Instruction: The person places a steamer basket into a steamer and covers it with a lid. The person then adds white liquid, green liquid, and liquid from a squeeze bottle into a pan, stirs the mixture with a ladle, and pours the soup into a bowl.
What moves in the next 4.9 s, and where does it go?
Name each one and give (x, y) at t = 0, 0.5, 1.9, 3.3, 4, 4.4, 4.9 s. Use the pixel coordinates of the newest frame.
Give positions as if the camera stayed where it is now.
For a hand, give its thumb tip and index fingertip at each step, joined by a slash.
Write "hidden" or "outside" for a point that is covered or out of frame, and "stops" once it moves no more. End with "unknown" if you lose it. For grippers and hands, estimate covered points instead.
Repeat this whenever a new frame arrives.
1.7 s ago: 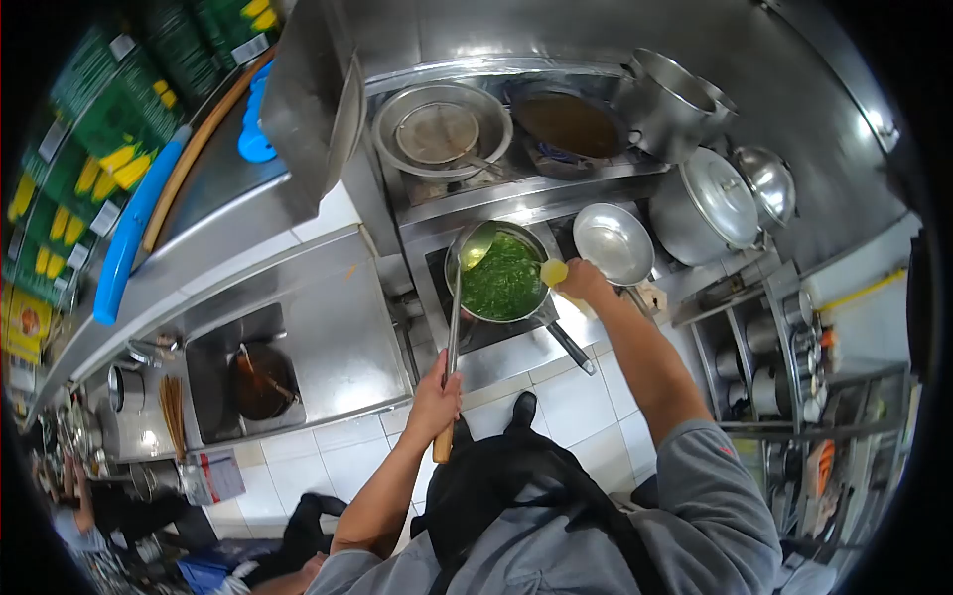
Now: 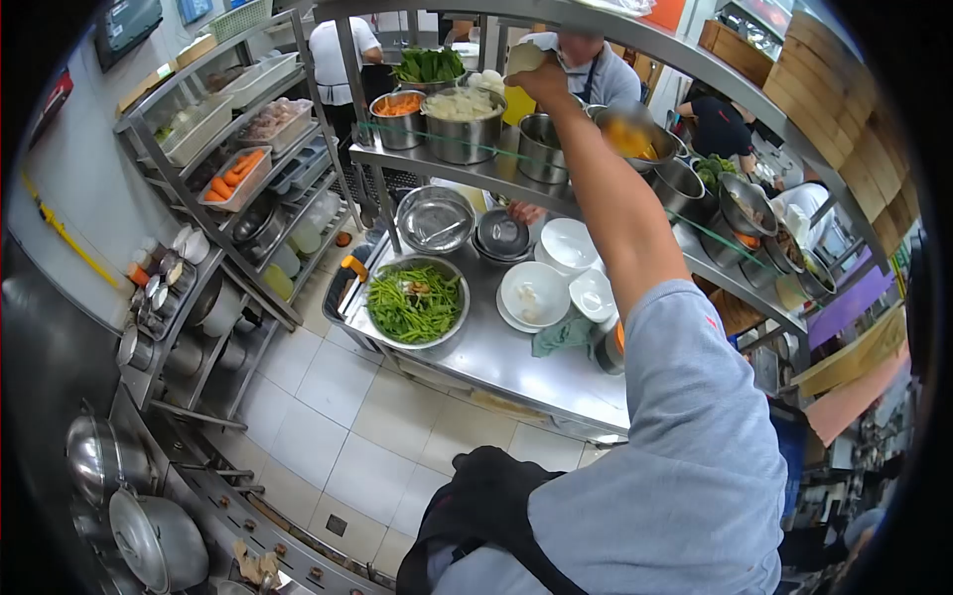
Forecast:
squeeze bottle of yellow liquid: (520, 88) (522, 112) stops
left hand: outside/(354, 594) outside/(362, 590) outside outside outside (269, 590)/(263, 584) outside
right hand: (504, 82)/(536, 62) (442, 343)/(436, 322) (361, 525)/(364, 520) outside outside outside outside

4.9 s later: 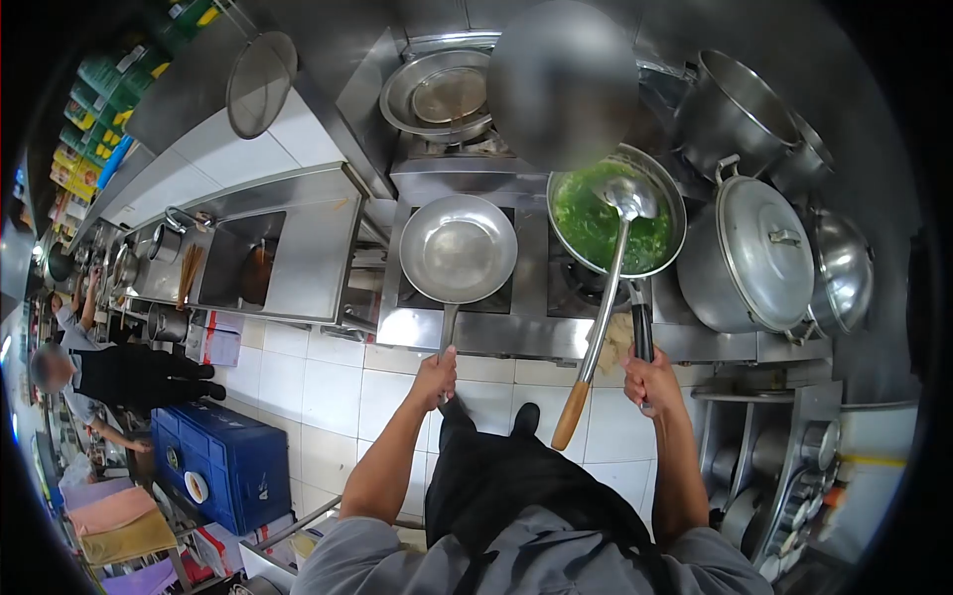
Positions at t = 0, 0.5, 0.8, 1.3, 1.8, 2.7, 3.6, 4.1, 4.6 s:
long steel ladle with wooden handle: (606, 305) (606, 305) (492, 386) (459, 562) outside outside outside outside outside
steel saucepan with black handle: (615, 211) (564, 259) (507, 284) (416, 463) outside outside outside stops
left hand: (455, 346)/(454, 367) (518, 411)/(486, 374) (496, 463)/(474, 442) (498, 581)/(477, 572) outside outside outside outside outside
right hand: (621, 360)/(634, 358) (559, 411)/(572, 406) (565, 429)/(574, 419) (567, 513)/(568, 498) (555, 594)/(551, 585) outside outside outside outside

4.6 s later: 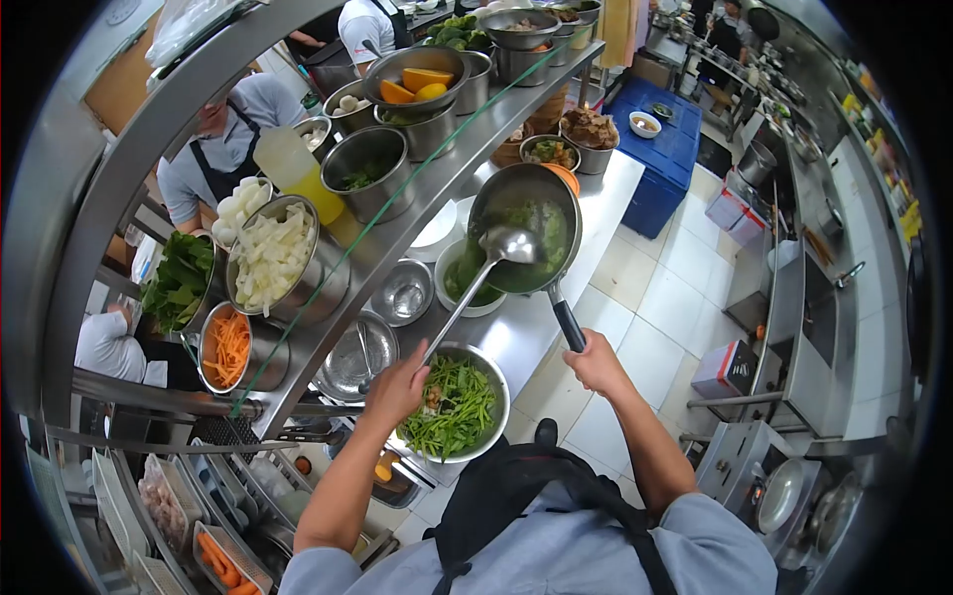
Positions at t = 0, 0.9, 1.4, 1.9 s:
long steel ladle with wooden handle: (457, 309) (442, 309) (443, 329) (429, 319)
steel saucepan with black handle: (524, 228) (509, 228) (506, 226) (499, 234)
left hand: (428, 364)/(425, 334) (414, 367)/(413, 338) (415, 383)/(414, 356) (403, 375)/(401, 345)

